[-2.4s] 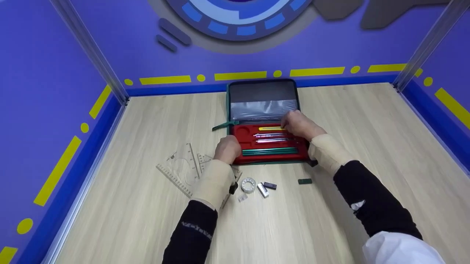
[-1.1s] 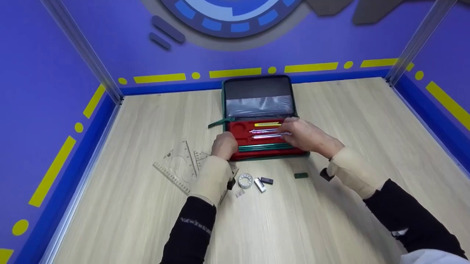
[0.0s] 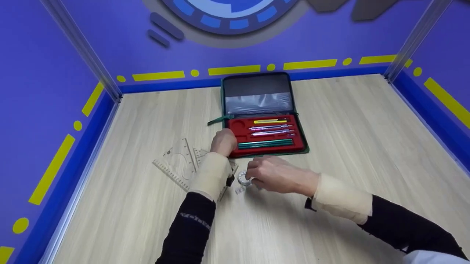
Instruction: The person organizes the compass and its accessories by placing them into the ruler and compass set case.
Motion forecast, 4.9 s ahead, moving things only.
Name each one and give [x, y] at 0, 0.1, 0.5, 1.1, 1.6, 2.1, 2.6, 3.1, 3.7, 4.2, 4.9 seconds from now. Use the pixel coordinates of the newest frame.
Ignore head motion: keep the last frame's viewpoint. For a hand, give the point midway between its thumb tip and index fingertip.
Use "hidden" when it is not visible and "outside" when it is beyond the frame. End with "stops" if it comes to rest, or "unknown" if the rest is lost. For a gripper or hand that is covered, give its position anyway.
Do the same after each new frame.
small clear plastic piece: [240, 190] [240, 190] hidden hidden hidden hidden [256, 178] [267, 160] [267, 150] [262, 136] [257, 118]
right hand: [252, 184] [248, 187] [244, 192] [245, 193] [245, 195] [247, 199] [256, 183] [265, 167] [264, 155] [266, 137] [259, 123]

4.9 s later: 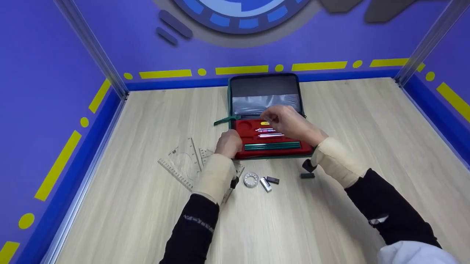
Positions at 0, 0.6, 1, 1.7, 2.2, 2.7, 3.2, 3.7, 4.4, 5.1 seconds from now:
right hand: [267, 125] [263, 119] [261, 124] [259, 127] [259, 126] [258, 126] [265, 127] [283, 140] [306, 165] [303, 179]

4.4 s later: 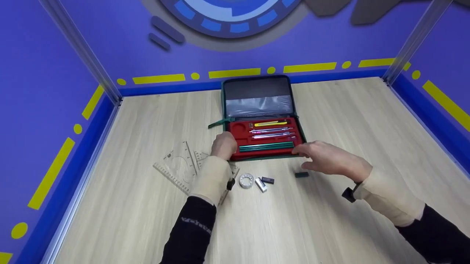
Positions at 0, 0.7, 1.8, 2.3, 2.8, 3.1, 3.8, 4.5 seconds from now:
small dark green box: [302, 175] [300, 175] [298, 175] [303, 157] [304, 134] [299, 126] [283, 122] [269, 129]
right hand: [300, 164] [298, 178] [296, 181] [301, 162] [301, 140] [296, 133] [281, 128] [268, 135]

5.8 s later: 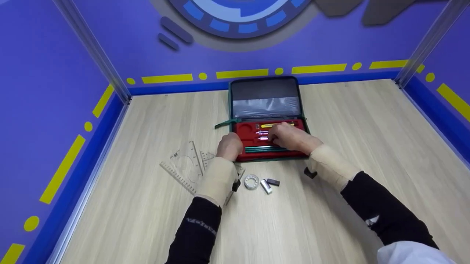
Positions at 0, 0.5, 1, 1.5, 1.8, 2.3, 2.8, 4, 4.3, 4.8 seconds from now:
small dark gray lead box: [273, 182] [273, 182] [273, 182] [273, 182] [273, 182] [273, 182] [273, 182] [272, 181] [273, 182] [285, 184]
right hand: [272, 144] [272, 144] [273, 144] [274, 145] [274, 145] [274, 151] [273, 171] [272, 186] [274, 187] [284, 188]

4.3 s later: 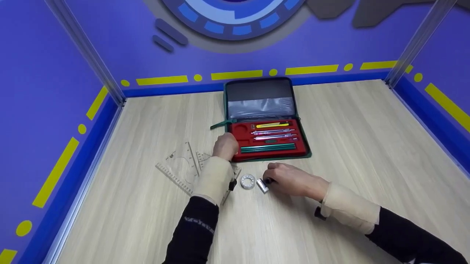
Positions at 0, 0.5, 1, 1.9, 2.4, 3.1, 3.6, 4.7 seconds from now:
small dark gray lead box: [269, 181] [281, 183] [289, 179] [284, 145] [275, 137] [267, 135] [264, 135] [257, 141]
right hand: [270, 186] [279, 187] [287, 183] [284, 150] [275, 141] [267, 140] [264, 141] [260, 145]

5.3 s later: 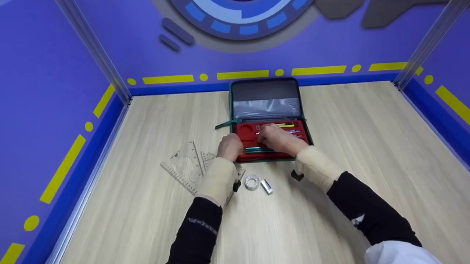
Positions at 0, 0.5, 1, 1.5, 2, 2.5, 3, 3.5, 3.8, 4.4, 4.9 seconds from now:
right hand: [263, 145] [262, 145] [265, 147] [264, 146] [269, 156] [268, 177] [267, 184] [266, 189] [267, 191] [271, 188] [271, 190]

